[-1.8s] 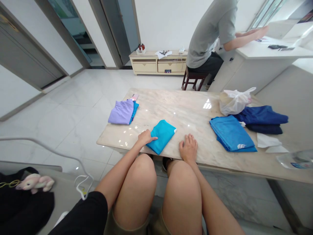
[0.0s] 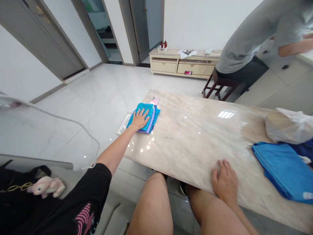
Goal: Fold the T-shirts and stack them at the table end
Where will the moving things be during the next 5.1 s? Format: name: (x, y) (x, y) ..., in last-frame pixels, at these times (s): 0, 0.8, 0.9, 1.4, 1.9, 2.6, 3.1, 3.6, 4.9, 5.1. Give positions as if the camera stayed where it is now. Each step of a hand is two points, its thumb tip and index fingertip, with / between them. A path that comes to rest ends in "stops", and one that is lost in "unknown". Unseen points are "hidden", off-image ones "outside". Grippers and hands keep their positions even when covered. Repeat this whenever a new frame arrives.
blue Yantai Marathon T-shirt: (285, 170) (285, 170) (285, 170) (285, 170) (285, 170) (285, 170) (280, 161) (274, 162) (180, 139) (178, 140)
left hand: (149, 119)/(149, 112) (174, 219)/(176, 201) (179, 212)/(176, 206) (186, 216)/(177, 208) (187, 223)/(179, 210) (188, 225)/(180, 212) (200, 229)/(195, 221) (194, 223)/(191, 226) (196, 163)/(193, 163) (195, 155)/(190, 144)
right hand: (215, 171)/(219, 162) (228, 220)/(211, 207) (226, 227)/(215, 217) (217, 221)/(208, 219) outside/(222, 224) (231, 198)/(215, 203) (277, 171)/(286, 168) (293, 160)/(289, 159) (214, 152)/(208, 151) (208, 156)/(205, 155)

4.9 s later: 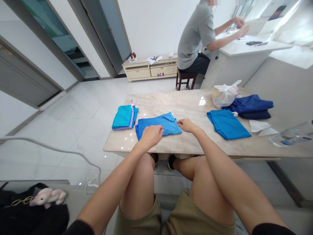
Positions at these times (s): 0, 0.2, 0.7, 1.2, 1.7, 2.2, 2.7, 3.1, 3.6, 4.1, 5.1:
blue Yantai Marathon T-shirt: (157, 125) (157, 126) (173, 131) (157, 128) (162, 136) (161, 135) (167, 137) (171, 136) (174, 136) (172, 123) (164, 125)
left hand: (162, 132)/(162, 133) (168, 131)/(165, 125) (167, 138)/(172, 138) (169, 138)/(166, 132) (178, 151)/(176, 144) (177, 139)/(177, 137) (168, 114)/(167, 117) (161, 115)/(158, 117) (160, 119)/(158, 120) (145, 111)/(144, 114) (128, 112)/(127, 111)
right hand: (179, 124)/(176, 126) (177, 129)/(176, 130) (184, 125)/(184, 127) (180, 127)/(182, 127) (179, 128)/(182, 128) (183, 123)/(182, 124) (175, 130)/(174, 122) (178, 122)/(179, 124) (179, 128)/(181, 126) (191, 110)/(191, 111) unknown

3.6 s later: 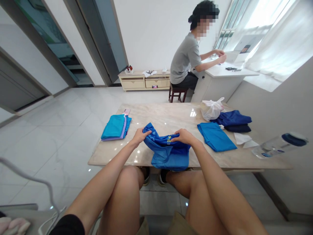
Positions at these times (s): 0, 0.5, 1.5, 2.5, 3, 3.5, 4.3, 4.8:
blue Yantai Marathon T-shirt: (167, 149) (165, 135) (157, 137) (176, 144) (171, 140) (161, 157) (140, 166) (161, 148)
left hand: (153, 131)/(151, 131) (139, 123)/(137, 126) (122, 124)/(121, 122) (165, 154)/(160, 145) (155, 145)/(154, 145) (139, 155)/(133, 151) (141, 115)/(135, 120) (156, 160)/(151, 151)
right hand: (172, 140)/(174, 138) (183, 123)/(184, 124) unknown

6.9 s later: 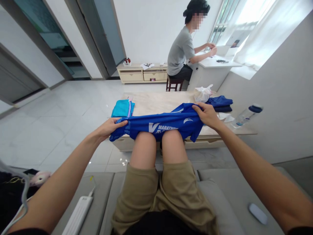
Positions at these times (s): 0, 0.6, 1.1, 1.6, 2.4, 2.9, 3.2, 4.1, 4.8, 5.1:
blue Yantai Marathon T-shirt: (161, 125) (160, 121) (158, 120) (157, 112) (162, 109) (163, 110) (162, 119) stops
left hand: (132, 123)/(130, 125) (134, 114)/(131, 116) (117, 118)/(120, 115) (103, 104)/(109, 99) (98, 111)/(105, 111) (122, 99)/(123, 103) (140, 113)/(138, 109) (148, 115)/(143, 111) (141, 116)/(137, 117) (140, 115)/(136, 113)
right hand: (191, 105)/(192, 110) (190, 106)/(186, 106) (200, 101)/(193, 100) (207, 96)/(203, 94) (220, 97)/(214, 91) (203, 92)/(201, 95) (182, 110)/(183, 107) (172, 114)/(175, 110) (187, 115)/(188, 114) (188, 114)/(190, 111)

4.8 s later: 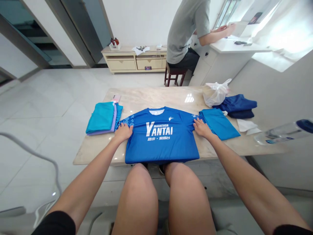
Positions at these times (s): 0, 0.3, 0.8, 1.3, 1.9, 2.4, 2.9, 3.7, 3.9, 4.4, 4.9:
left hand: (132, 126)/(126, 125) (131, 123)/(125, 119) (133, 141)/(131, 133) (122, 139)/(122, 133) (121, 140)/(121, 133) (120, 139)/(121, 133) (121, 139)/(120, 133) (123, 140)/(122, 130) (124, 140)/(124, 130) (123, 139)/(123, 131) (122, 140)/(121, 132)
right hand: (193, 123)/(194, 120) (195, 121)/(196, 116) (180, 140)/(182, 132) (176, 133)/(179, 126) (181, 138)/(185, 130) (186, 141)/(185, 132) (187, 141)/(185, 132) (187, 131)/(187, 126) (179, 127)/(180, 120) (171, 125)/(173, 120) unknown

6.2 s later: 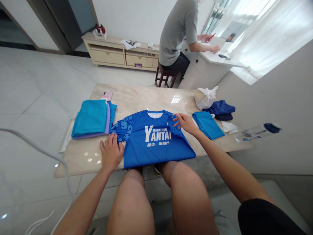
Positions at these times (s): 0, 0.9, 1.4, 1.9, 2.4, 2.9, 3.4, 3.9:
left hand: (120, 143)/(117, 134) (120, 142)/(117, 133) (119, 142)/(118, 134) (117, 135)/(114, 132) (123, 131)/(121, 132) (133, 120)/(129, 120) (148, 131)/(149, 124) (147, 129)/(146, 121)
right hand: (178, 114)/(176, 116) (171, 131)/(168, 122) (194, 135)/(193, 130) stops

